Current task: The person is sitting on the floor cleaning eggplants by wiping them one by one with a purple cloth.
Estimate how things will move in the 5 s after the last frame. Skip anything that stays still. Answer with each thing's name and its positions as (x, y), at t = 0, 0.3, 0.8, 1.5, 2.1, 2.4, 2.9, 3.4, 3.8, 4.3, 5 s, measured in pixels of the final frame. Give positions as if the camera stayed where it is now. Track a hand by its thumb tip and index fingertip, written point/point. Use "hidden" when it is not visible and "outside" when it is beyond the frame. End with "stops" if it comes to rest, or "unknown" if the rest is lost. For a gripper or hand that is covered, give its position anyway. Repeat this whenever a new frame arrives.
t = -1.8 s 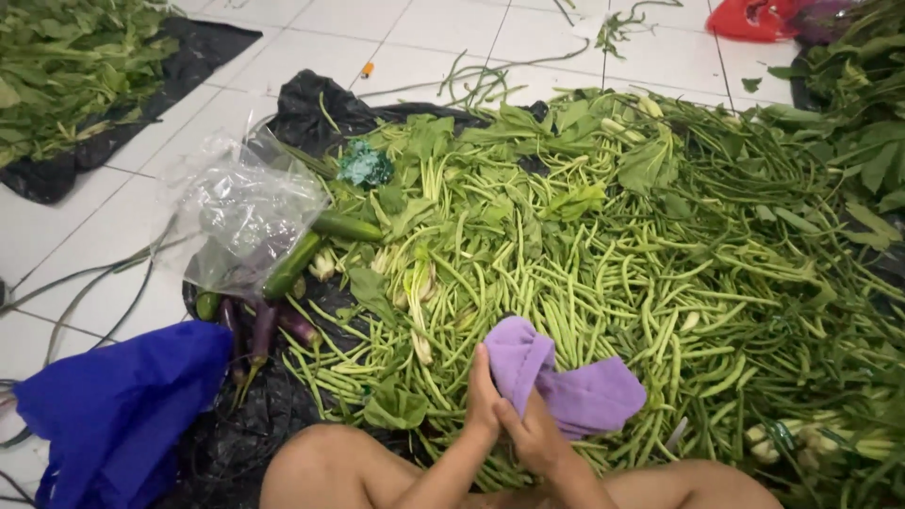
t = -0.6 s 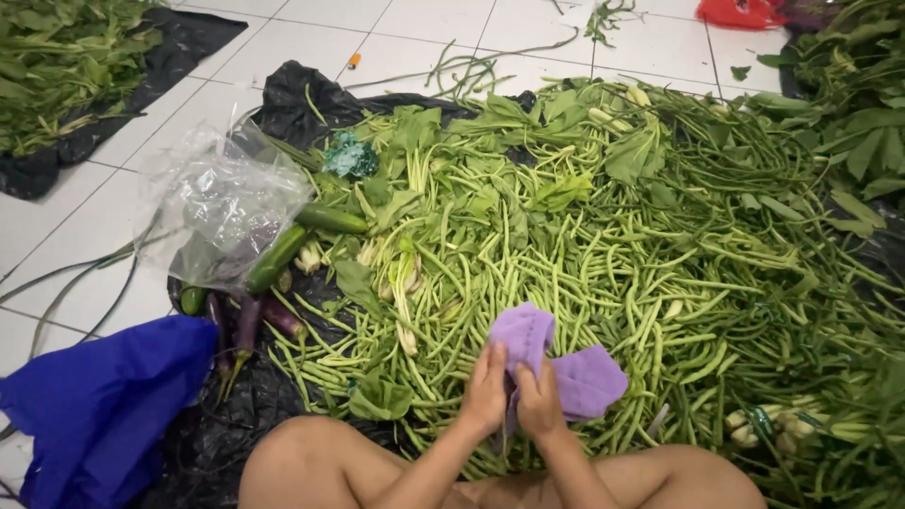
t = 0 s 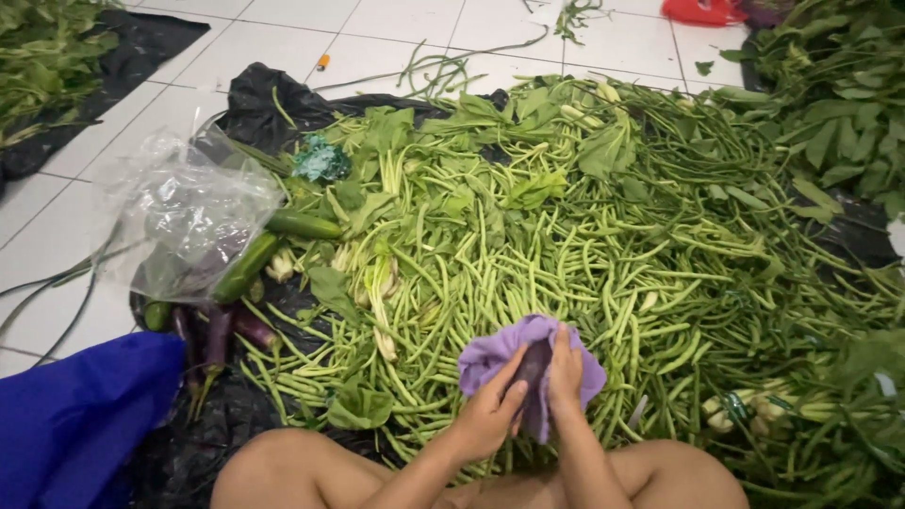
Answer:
slender purple eggplant: (530, 373) (537, 368) (508, 363) (523, 390) (496, 345) (495, 386) (536, 382) (481, 338) (496, 375) (524, 386) (478, 352)
left hand: (523, 387)/(528, 345) (524, 384)/(534, 349) (500, 363)/(508, 333) (521, 398)/(527, 359) (484, 350)/(497, 321) (490, 363)/(506, 349) (518, 386)/(534, 353) (463, 344)/(476, 316) (495, 368)/(499, 337) (511, 393)/(530, 360) (465, 349)/(478, 318)
right hand: (565, 330)/(548, 345) (583, 341)/(555, 344) (536, 345)/(521, 360) (547, 355)/(533, 347) (557, 360)/(540, 350) (500, 370)/(519, 329) (576, 348)/(578, 341) (469, 398)/(470, 349) (511, 368)/(496, 357) (573, 341)/(551, 344) (484, 376)/(476, 382)

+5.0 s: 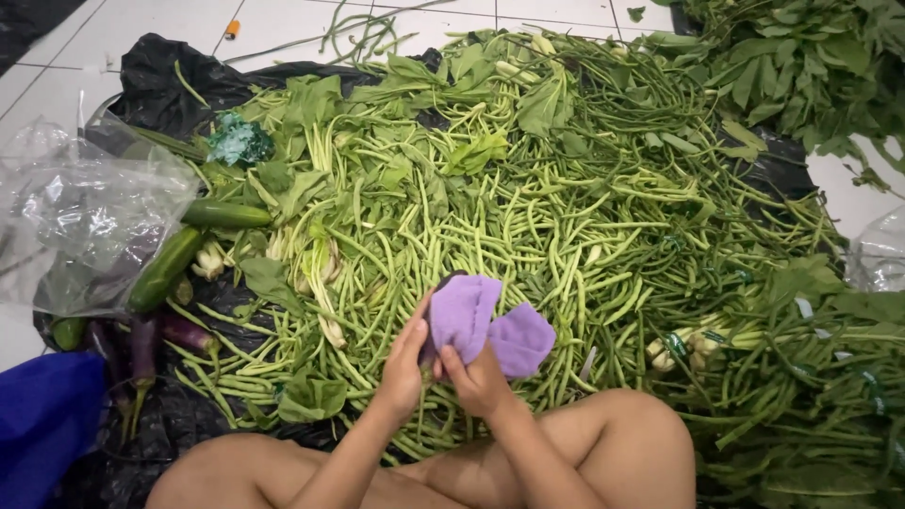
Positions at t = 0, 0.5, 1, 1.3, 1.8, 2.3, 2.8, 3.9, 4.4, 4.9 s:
purple cloth: (484, 325) (493, 332) (494, 333) (489, 322) (496, 321) (503, 327) (491, 327) (488, 354) (491, 351) (485, 318)
slender purple eggplant: (436, 325) (478, 355) (472, 333) (436, 326) (473, 354) (453, 320) (474, 353) (477, 392) (458, 370) (468, 350)
left hand: (421, 323)/(432, 291) (470, 356)/(480, 319) (447, 340)/(471, 311) (423, 320)/(439, 291) (465, 353)/(475, 319) (436, 325)/(453, 297) (474, 364)/(481, 322) (466, 372)/(477, 399) (469, 382)/(464, 375) (465, 342)/(470, 353)
right hand: (442, 349)/(436, 355) (502, 312)/(494, 306) (536, 307)/(515, 304) (460, 345)/(454, 328) (499, 316)/(477, 312) (524, 309)/(499, 302) (506, 310)/(492, 314) (511, 324)/(507, 349) (486, 325)/(478, 336) (512, 300)/(502, 327)

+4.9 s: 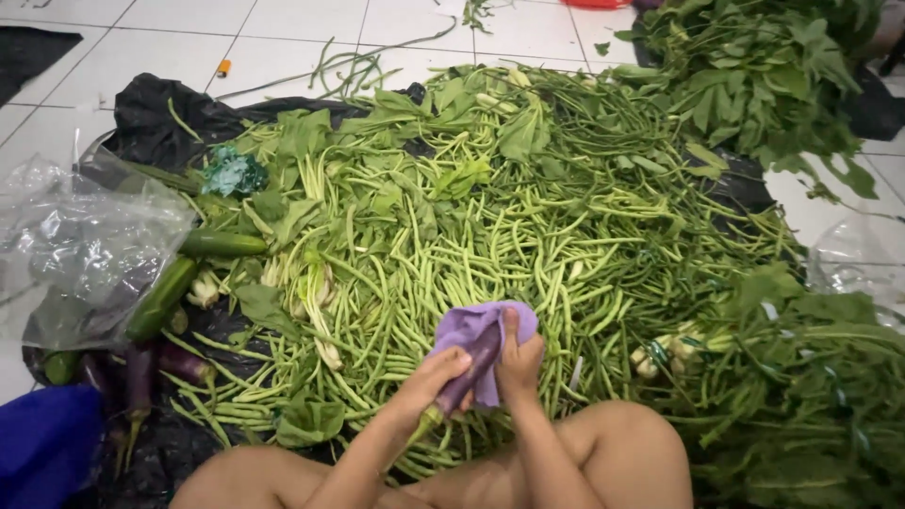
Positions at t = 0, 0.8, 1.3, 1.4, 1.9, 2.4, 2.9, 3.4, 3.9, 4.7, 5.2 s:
purple cloth: (482, 336) (484, 336) (486, 347) (487, 347) (502, 345) (497, 365) (470, 356) (483, 352) (474, 356) (477, 357) (487, 355)
slender purple eggplant: (468, 368) (447, 324) (478, 374) (484, 377) (481, 370) (469, 344) (422, 345) (440, 375) (431, 344) (423, 336) (443, 374)
left hand: (465, 360)/(470, 370) (438, 327)/(444, 313) (480, 374)/(487, 346) (487, 385)/(495, 351) (450, 354)/(473, 362) (439, 338)/(435, 321) (407, 322)/(419, 323) (434, 341)/(443, 323) (418, 330)/(434, 314) (413, 324)/(424, 307) (437, 358)/(441, 335)
right hand: (507, 318)/(499, 344) (458, 354)/(443, 332) (494, 347)/(481, 339) (501, 343)/(487, 335) (528, 325)/(514, 335) (525, 320)/(512, 336) (436, 388)/(427, 373) (451, 365)/(439, 343) (441, 397)/(434, 385) (448, 403)/(438, 394) (454, 376)/(440, 367)

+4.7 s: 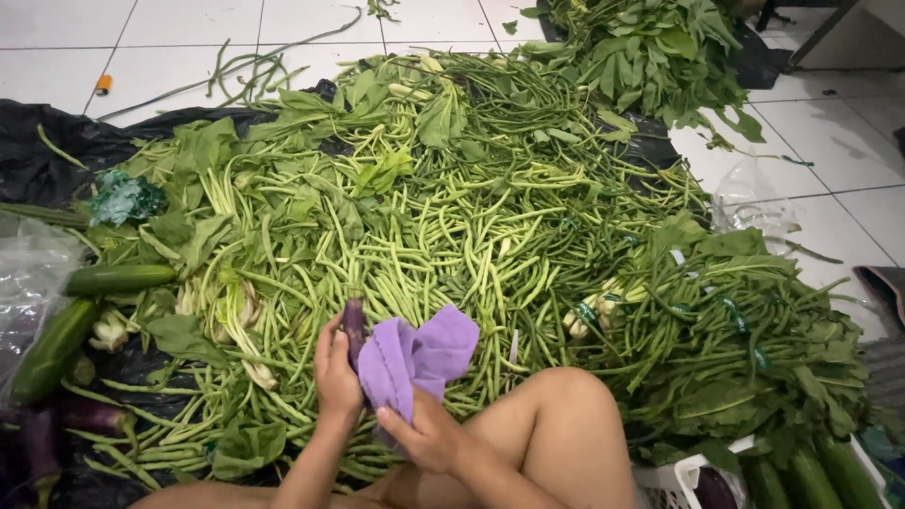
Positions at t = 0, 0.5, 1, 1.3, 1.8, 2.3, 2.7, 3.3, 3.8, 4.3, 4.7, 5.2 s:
purple cloth: (412, 358) (422, 353) (411, 361) (422, 357) (408, 360) (399, 367) (417, 374) (423, 374) (418, 380) (417, 377) (420, 360) (417, 347)
slender purple eggplant: (358, 345) (384, 380) (349, 350) (379, 369) (365, 376) (332, 341) (355, 346) (382, 357) (363, 354) (375, 354) (397, 366) (362, 333)
left hand: (345, 335)/(356, 315) (375, 365)/(378, 341) (338, 346)/(342, 323) (365, 350)/(369, 327) (353, 355)/(356, 326) (320, 341)/(322, 320) (353, 350)/(346, 329) (387, 375)/(379, 338) (359, 351)/(356, 348) (372, 360)/(370, 345) (370, 370)/(396, 350) (365, 355)/(360, 336)
right hand: (385, 411)/(376, 403) (390, 382)/(376, 375) (380, 407)/(364, 386) (389, 374)/(373, 354) (375, 385)/(359, 357) (365, 405)/(354, 396) (385, 361)/(381, 372) (420, 337)/(405, 364) (419, 330)/(409, 364) (423, 325)/(412, 352) (423, 324)/(417, 342) (381, 370)/(376, 353)

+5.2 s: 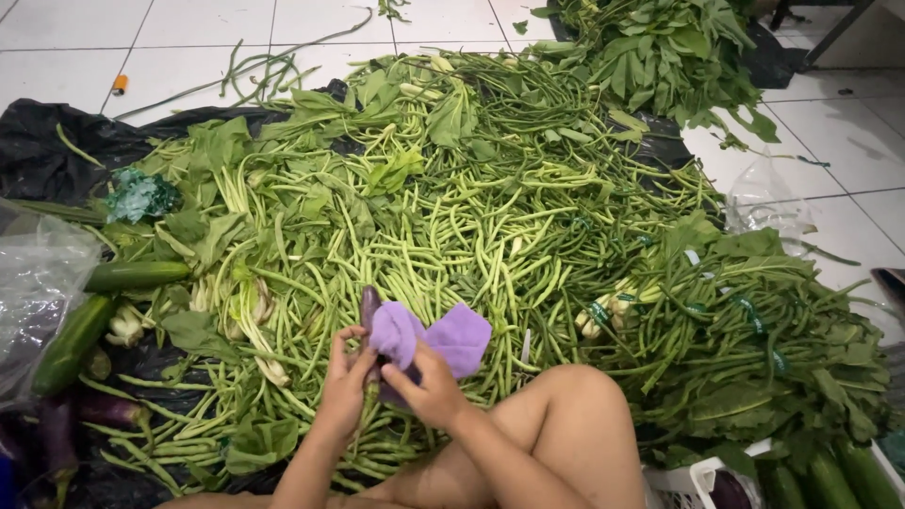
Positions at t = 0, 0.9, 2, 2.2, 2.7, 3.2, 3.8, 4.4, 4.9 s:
slender purple eggplant: (372, 328) (389, 339) (349, 329) (366, 337) (369, 336) (357, 335) (372, 342) (410, 363) (413, 372)
left hand: (375, 349)/(370, 331) (390, 365)/(385, 323) (346, 348)/(337, 312) (362, 352)/(350, 312) (366, 350)/(355, 314) (356, 346)/(346, 314) (371, 352)/(363, 313) (406, 384)/(409, 343) (407, 387)/(415, 345)
right hand: (392, 364)/(386, 347) (400, 355)/(396, 343) (373, 392)/(353, 366) (382, 367)/(367, 357) (383, 369)/(369, 365) (379, 377)/(362, 370) (380, 367)/(367, 362) (421, 326)/(414, 345) (429, 314)/(426, 344)

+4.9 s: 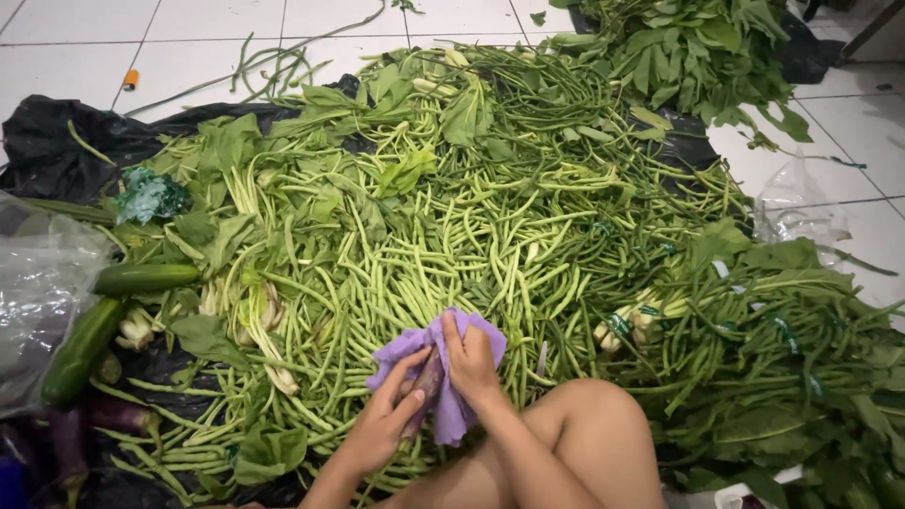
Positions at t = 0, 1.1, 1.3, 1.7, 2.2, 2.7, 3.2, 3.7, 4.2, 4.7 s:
slender purple eggplant: (427, 379) (429, 370) (426, 369) (421, 369) (421, 371) (422, 364) (407, 369) (406, 381) (433, 377) (378, 342)
left hand: (421, 395)/(430, 351) (421, 397)/(426, 350) (418, 397)/(423, 349) (415, 398)/(419, 349) (415, 399)/(421, 352) (412, 397)/(418, 346) (410, 389)/(410, 344) (410, 384)/(413, 350) (431, 408)/(436, 355) (382, 363)/(380, 332)
right hand: (444, 318)/(440, 349) (444, 317)/(447, 339) (445, 317)/(443, 339) (438, 325)/(436, 342) (439, 322)/(442, 347) (451, 320)/(436, 329) (426, 336)/(421, 326) (412, 358)/(406, 321) (465, 309)/(447, 337) (428, 360)/(411, 353)

